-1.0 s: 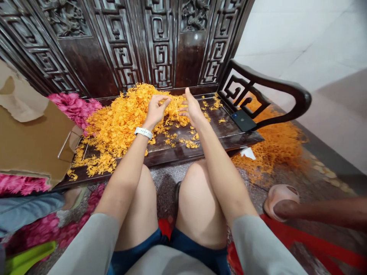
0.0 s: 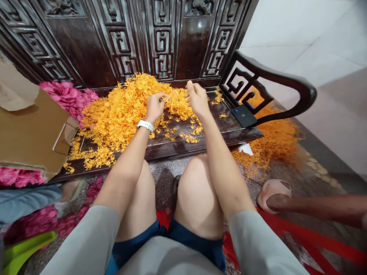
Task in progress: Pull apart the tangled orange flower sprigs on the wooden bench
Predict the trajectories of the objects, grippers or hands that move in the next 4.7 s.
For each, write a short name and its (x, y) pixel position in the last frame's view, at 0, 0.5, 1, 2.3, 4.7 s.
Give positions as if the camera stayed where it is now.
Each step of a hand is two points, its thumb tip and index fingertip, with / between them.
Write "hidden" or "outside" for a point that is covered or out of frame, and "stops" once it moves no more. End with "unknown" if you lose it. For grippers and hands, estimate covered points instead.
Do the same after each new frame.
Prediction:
orange flower sprig: (171, 99) (167, 104) (173, 101) (174, 102) (264, 71)
left hand: (170, 99)/(167, 101) (167, 100)/(164, 105) (175, 89)/(172, 98) (176, 97)/(179, 97) (147, 104)/(146, 102)
right hand: (189, 78)/(182, 90) (169, 73)/(170, 83) (174, 95)/(174, 93) (170, 95)/(177, 106) (249, 76)/(250, 85)

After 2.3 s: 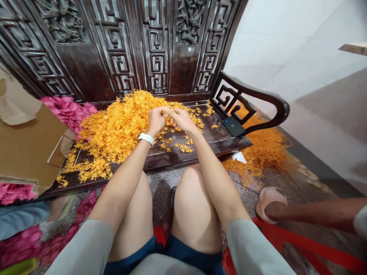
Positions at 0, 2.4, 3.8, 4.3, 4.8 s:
orange flower sprig: (168, 115) (241, 90) hidden hidden hidden
orange flower sprig: hidden hidden (160, 110) (171, 106) hidden
left hand: (169, 110)/(172, 110) (143, 116)/(141, 114) unknown
right hand: (164, 108)/(170, 118) (230, 93)/(232, 101) (165, 109)/(164, 107) (174, 111)/(179, 111) (159, 120)/(162, 125)

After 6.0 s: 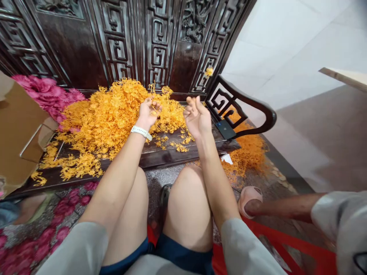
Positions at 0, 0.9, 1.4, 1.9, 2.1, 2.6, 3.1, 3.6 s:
orange flower sprig: (157, 99) (172, 113) (181, 116) (173, 124) (160, 118) (168, 114) (171, 116) (175, 117)
left hand: (155, 96)/(152, 96) (173, 105)/(162, 107) (179, 114)/(166, 113) (171, 122)/(160, 118) (159, 111)/(154, 111) (168, 115)/(165, 119) unknown
right hand: (191, 96)/(188, 101) (180, 106)/(183, 111) (188, 104)/(190, 111) (190, 97)/(191, 112) (188, 116)/(189, 114) (171, 111)/(175, 104) (204, 94)/(193, 96) (173, 111)/(177, 119)

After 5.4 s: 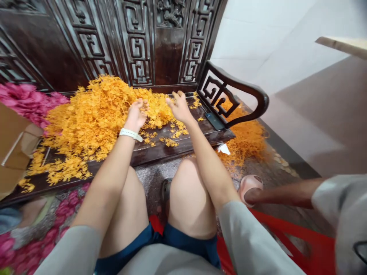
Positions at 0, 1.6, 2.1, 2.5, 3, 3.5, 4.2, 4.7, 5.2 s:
orange flower sprig: (147, 107) (143, 105) (145, 104) (156, 101) (172, 107) (171, 117) (155, 101) (173, 112) (158, 102)
left hand: (141, 101)/(138, 99) (136, 95)/(136, 95) (132, 96)/(133, 97) (148, 96)/(148, 98) (175, 111)/(167, 114) (168, 120)/(163, 121) (159, 108)/(153, 110) (176, 116)/(168, 120) (160, 98)/(157, 107)

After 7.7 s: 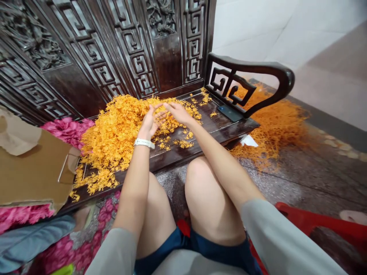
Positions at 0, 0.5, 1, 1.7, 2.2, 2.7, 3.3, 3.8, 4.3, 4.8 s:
orange flower sprig: (160, 111) (159, 110) (161, 106) (164, 110) (167, 108) (156, 113) (144, 118) (144, 114) (142, 119) (155, 103)
left hand: (150, 101)/(162, 103) (147, 99)/(151, 104) (148, 101)/(151, 105) (159, 103)/(160, 108) (163, 106)/(164, 110) unknown
right hand: (163, 105)/(164, 109) (166, 99)/(171, 106) (160, 106)/(166, 110) (166, 97)/(169, 106) (169, 91)/(167, 100) (156, 108)/(160, 116) (144, 127)/(154, 128) (155, 109)/(161, 110) (148, 134)/(160, 135) (157, 105)/(159, 107)

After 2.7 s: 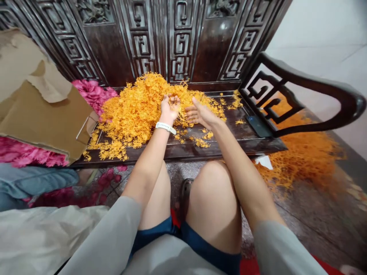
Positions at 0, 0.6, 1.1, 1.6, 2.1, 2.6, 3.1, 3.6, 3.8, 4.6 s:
orange flower sprig: (186, 103) (171, 105) (171, 101) (168, 105) (190, 92) (196, 95) (193, 104) hidden hidden hidden
right hand: (188, 98)/(188, 107) (172, 114)/(180, 118) (188, 98)/(191, 102) (180, 123)/(189, 127) (193, 95)/(190, 98) (190, 101)/(194, 104) (207, 98)/(205, 106) (203, 103)/(202, 103) (183, 118)/(184, 118) (191, 99)/(190, 101)

